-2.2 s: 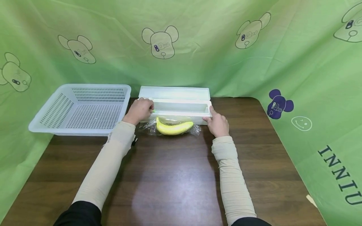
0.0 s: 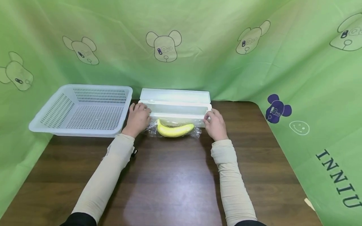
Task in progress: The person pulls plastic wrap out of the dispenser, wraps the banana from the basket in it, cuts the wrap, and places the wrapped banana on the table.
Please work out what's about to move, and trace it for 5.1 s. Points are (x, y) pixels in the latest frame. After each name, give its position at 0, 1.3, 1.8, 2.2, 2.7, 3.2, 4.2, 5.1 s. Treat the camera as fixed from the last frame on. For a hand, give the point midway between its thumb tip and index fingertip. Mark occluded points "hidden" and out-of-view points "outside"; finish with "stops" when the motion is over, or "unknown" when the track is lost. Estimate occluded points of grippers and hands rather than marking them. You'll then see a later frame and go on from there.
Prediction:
yellow banana bunch: (175, 131) (175, 131) (175, 131) (175, 131) (171, 137) (175, 139) (172, 135) (169, 133)
clear plastic wrap sheet: (175, 126) (171, 134) (171, 136) (172, 136) (170, 136) (174, 138) (171, 134) (167, 131)
left hand: (161, 115) (157, 130) (157, 134) (156, 133) (168, 135) (170, 135) (166, 113) (165, 116)
right hand: (215, 120) (215, 135) (209, 141) (208, 140) (194, 137) (198, 141) (189, 141) (181, 136)

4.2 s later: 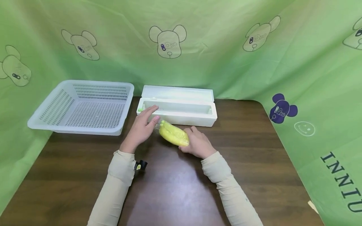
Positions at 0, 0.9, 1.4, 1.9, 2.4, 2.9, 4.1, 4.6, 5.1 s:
yellow banana bunch: (174, 134) (172, 133) (170, 132) (175, 129) (174, 128) (177, 127) (193, 135) (180, 126) (192, 131)
clear plastic wrap sheet: (174, 134) (171, 132) (170, 132) (175, 129) (174, 127) (177, 127) (193, 135) (180, 125) (192, 131)
left hand: (169, 111) (169, 115) (163, 112) (162, 106) (172, 108) (169, 110) (184, 119) (172, 112) (184, 121)
right hand: (192, 140) (185, 135) (183, 136) (191, 133) (190, 131) (197, 127) (220, 125) (207, 117) (215, 125)

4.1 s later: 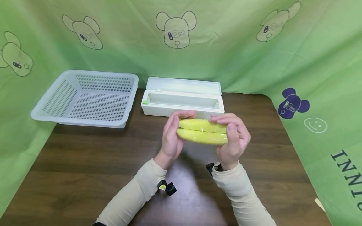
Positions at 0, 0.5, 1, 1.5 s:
yellow banana bunch: (203, 132) (187, 121) (199, 127) (201, 126)
clear plastic wrap sheet: (203, 131) (187, 120) (199, 126) (201, 125)
left hand: (192, 114) (179, 106) (190, 115) (195, 120)
right hand: (232, 122) (216, 113) (223, 120) (225, 121)

